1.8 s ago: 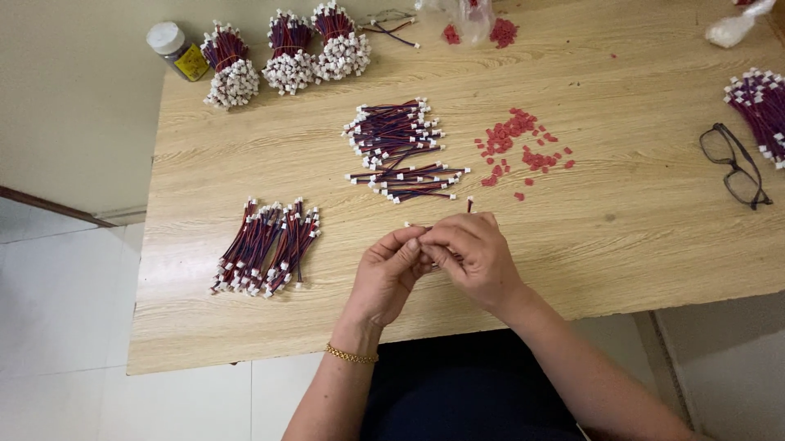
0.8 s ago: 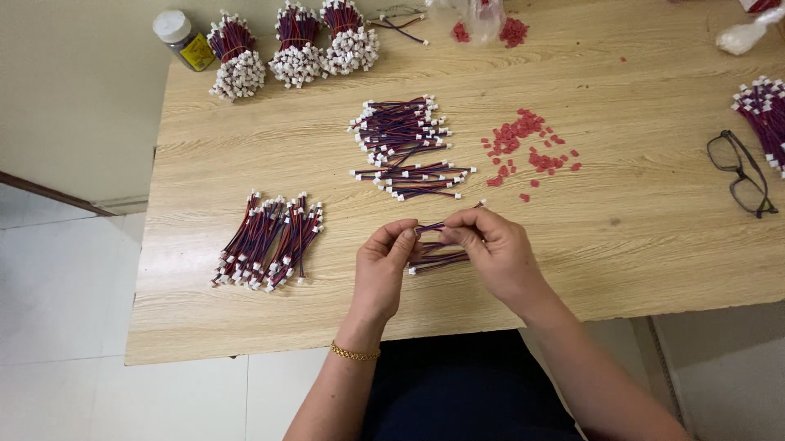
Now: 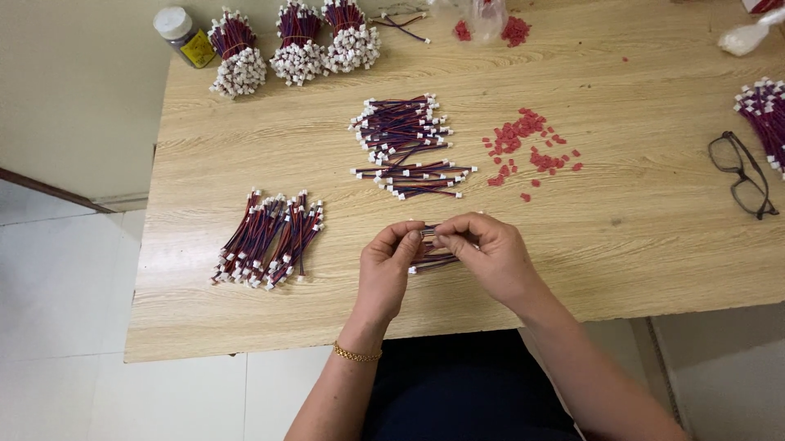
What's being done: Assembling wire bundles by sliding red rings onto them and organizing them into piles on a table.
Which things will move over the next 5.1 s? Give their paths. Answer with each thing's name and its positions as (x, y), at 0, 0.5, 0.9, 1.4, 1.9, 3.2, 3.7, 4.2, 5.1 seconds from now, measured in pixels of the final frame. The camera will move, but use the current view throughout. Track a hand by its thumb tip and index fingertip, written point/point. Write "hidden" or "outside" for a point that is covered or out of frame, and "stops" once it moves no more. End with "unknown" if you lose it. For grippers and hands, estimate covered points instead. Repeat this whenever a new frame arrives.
red and blue wire with white connectors: (449, 232) (456, 231) (455, 242) (457, 244) (458, 244) (434, 251) (437, 255) (446, 232) (445, 227)
left hand: (417, 232)/(422, 224) (421, 240)/(416, 221) (422, 242)/(418, 221) (421, 243)/(419, 222) (420, 241)/(413, 217) (403, 250)/(395, 219) (409, 263)/(411, 225) (408, 235)/(408, 228) (390, 200)/(387, 191)
right hand: (441, 238)/(439, 229) (431, 241)/(433, 236) (426, 249)/(428, 237) (430, 249)/(427, 237) (429, 248)/(427, 238) (405, 259)/(401, 249) (407, 261)/(408, 258) (529, 215)/(538, 201) (543, 195)/(545, 197)

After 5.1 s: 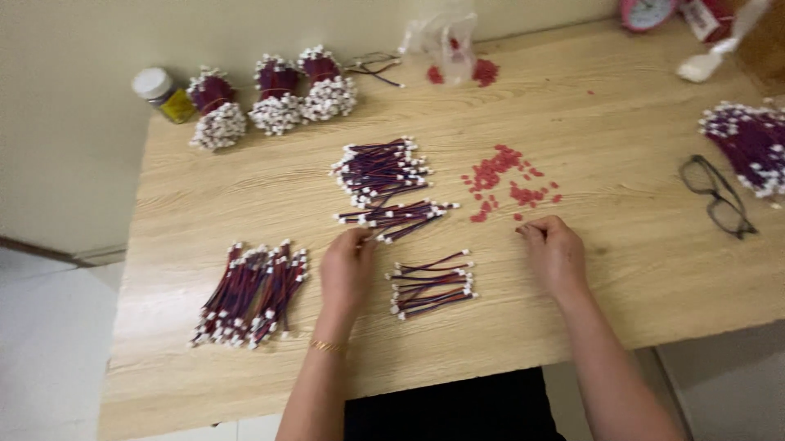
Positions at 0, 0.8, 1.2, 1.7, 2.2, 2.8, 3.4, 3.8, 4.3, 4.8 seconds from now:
red and blue wire with white connectors: (400, 222) (429, 250) (435, 252) (440, 237) (428, 236) (429, 243) (436, 245) (436, 247) (410, 248) (410, 248)
small red ring: (518, 229) (439, 257) (413, 259) (404, 256) (403, 249) (406, 249) hidden hidden hidden hidden
small red ring: hidden hidden (515, 247) (515, 247) (515, 247) (515, 247) (515, 247) (515, 247) (508, 249) (473, 216)
left hand: (375, 243)/(371, 234) (401, 259)/(394, 244) (401, 260)/(399, 250) (403, 258)/(396, 245) (402, 255)/(394, 239) (404, 254)/(398, 236) (403, 263)/(398, 235) (406, 262)/(401, 245) (375, 237)/(371, 226) (368, 220)/(364, 213)
right hand: (526, 227)/(529, 228) (442, 253)/(438, 248) (417, 258)/(414, 243) (404, 253)/(406, 248) (401, 252)/(404, 249) (403, 254)/(403, 244) (402, 261)/(404, 256) (438, 245)/(437, 238) (515, 244)/(516, 242) (483, 220)/(485, 213)

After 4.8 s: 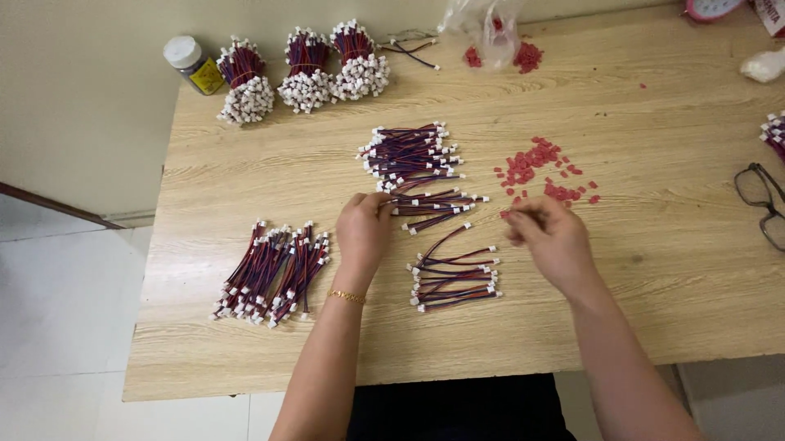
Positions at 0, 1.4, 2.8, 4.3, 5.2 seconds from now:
red and blue wire with white connectors: (420, 207) (455, 222) (460, 230) (458, 250) (458, 250)
small red ring: (505, 214) (428, 227) (430, 226) hidden hidden
left hand: (393, 208)/(389, 201) (420, 229)/(411, 209) (423, 230)/(416, 204) (414, 248)/(411, 239) (399, 219)/(400, 213)
right hand: (515, 219)/(518, 211) (427, 227)/(431, 223) (431, 231)/(428, 224) (485, 232)/(476, 223) (552, 216)/(559, 214)

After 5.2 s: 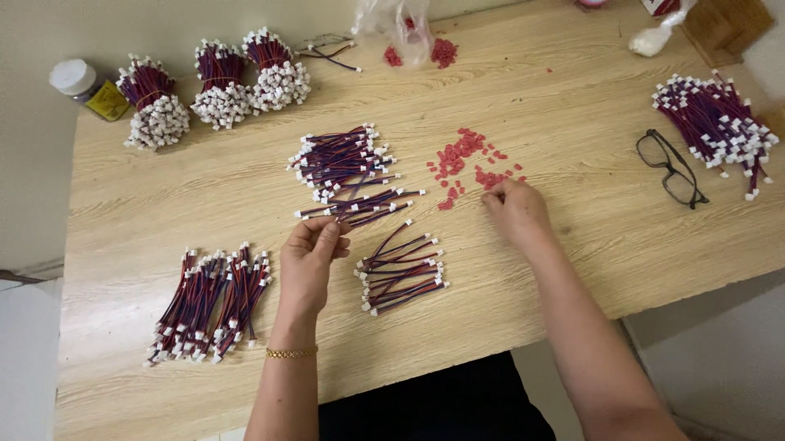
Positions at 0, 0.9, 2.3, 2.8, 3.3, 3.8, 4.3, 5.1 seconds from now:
red and blue wire with white connectors: (374, 214) (381, 216) (402, 233) (405, 237) (402, 235) (400, 237) (398, 244) (401, 248)
small red ring: hidden hidden (509, 217) (441, 216) (372, 246) (370, 246) stops
cluster of small red rings: (492, 179) (491, 179) (504, 193) stops
left hand: (333, 225)/(334, 220) (348, 238)/(346, 229) (360, 251)/(359, 243) (367, 248)/(366, 237) (361, 243)/(362, 233) (367, 246)/(354, 229) (361, 249)/(354, 232) (364, 256)/(356, 235)
right hand: (485, 201)/(491, 197) (504, 196)/(498, 187) (515, 218)/(514, 212) (446, 219)/(443, 211) (375, 245)/(371, 239) (371, 246)/(370, 240) (367, 250)/(361, 242) (374, 256)/(372, 245)

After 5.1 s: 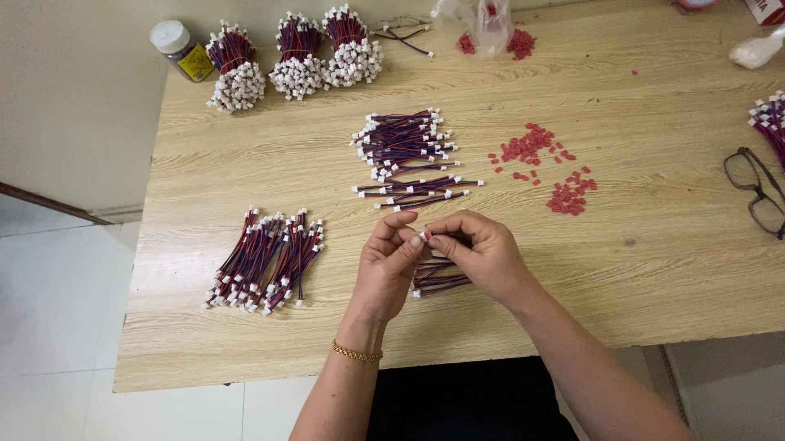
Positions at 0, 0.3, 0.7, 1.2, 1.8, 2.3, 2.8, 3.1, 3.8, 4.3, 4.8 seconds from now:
red and blue wire with white connectors: hidden hidden hidden (424, 202) (424, 202) (423, 200) (441, 215) (465, 215) (462, 231) (459, 237) (461, 244)
small red ring: hidden hidden hidden hidden hidden (523, 179) (443, 215) (428, 224) (433, 232) (429, 237) hidden
left hand: (419, 239)/(414, 217) (421, 236)/(415, 214) (429, 260)/(423, 224) (425, 254)/(425, 236) (398, 229)/(391, 217) (403, 213)/(397, 207) (411, 216)/(404, 208) (413, 219)/(414, 216) (423, 232)/(416, 213) (422, 236)/(415, 216) (434, 254)/(430, 227)
right hand: (431, 240)/(430, 228) (426, 239)/(424, 227) (435, 261)/(429, 255) (448, 228)/(442, 227) (537, 189)/(540, 179) (531, 181)/(533, 180) (449, 218)/(440, 207) (430, 227)/(423, 221) (432, 238)/(432, 226) (431, 237)/(428, 230) (436, 255)/(434, 250)

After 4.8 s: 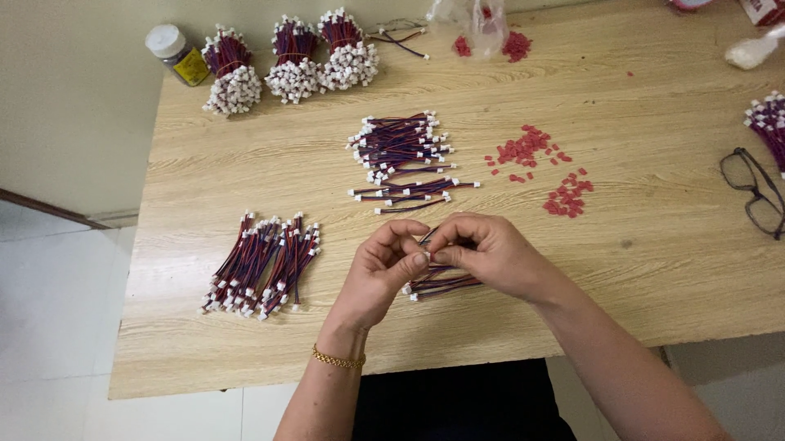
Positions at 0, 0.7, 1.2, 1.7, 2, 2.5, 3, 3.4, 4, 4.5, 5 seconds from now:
red and blue wire with white connectors: (412, 207) (412, 207) (417, 207) (412, 206) (430, 221) (445, 233) (447, 247) (445, 249) stops
small red ring: hidden hidden (524, 177) (499, 167) (434, 227) (418, 234) (417, 242) (417, 248) (419, 251) (420, 254) hidden
left hand: (429, 256)/(425, 229) (398, 245)/(398, 236) (389, 216)/(380, 211) (401, 222)/(391, 212) (409, 224)/(405, 217) (409, 229)/(406, 215) (412, 237)/(408, 216) (413, 239)/(408, 216) (413, 245)/(408, 225) (409, 247)/(406, 223) (421, 259)/(417, 231)
right hand: (431, 257)/(429, 253) (530, 184)/(534, 175) (525, 178)/(527, 176) (506, 180)/(504, 166) (440, 242)/(435, 221) (421, 237)/(421, 231) (420, 245)/(413, 236) (418, 250)/(411, 241) (423, 256)/(419, 251) (424, 254)/(414, 248) (424, 268)/(421, 261)

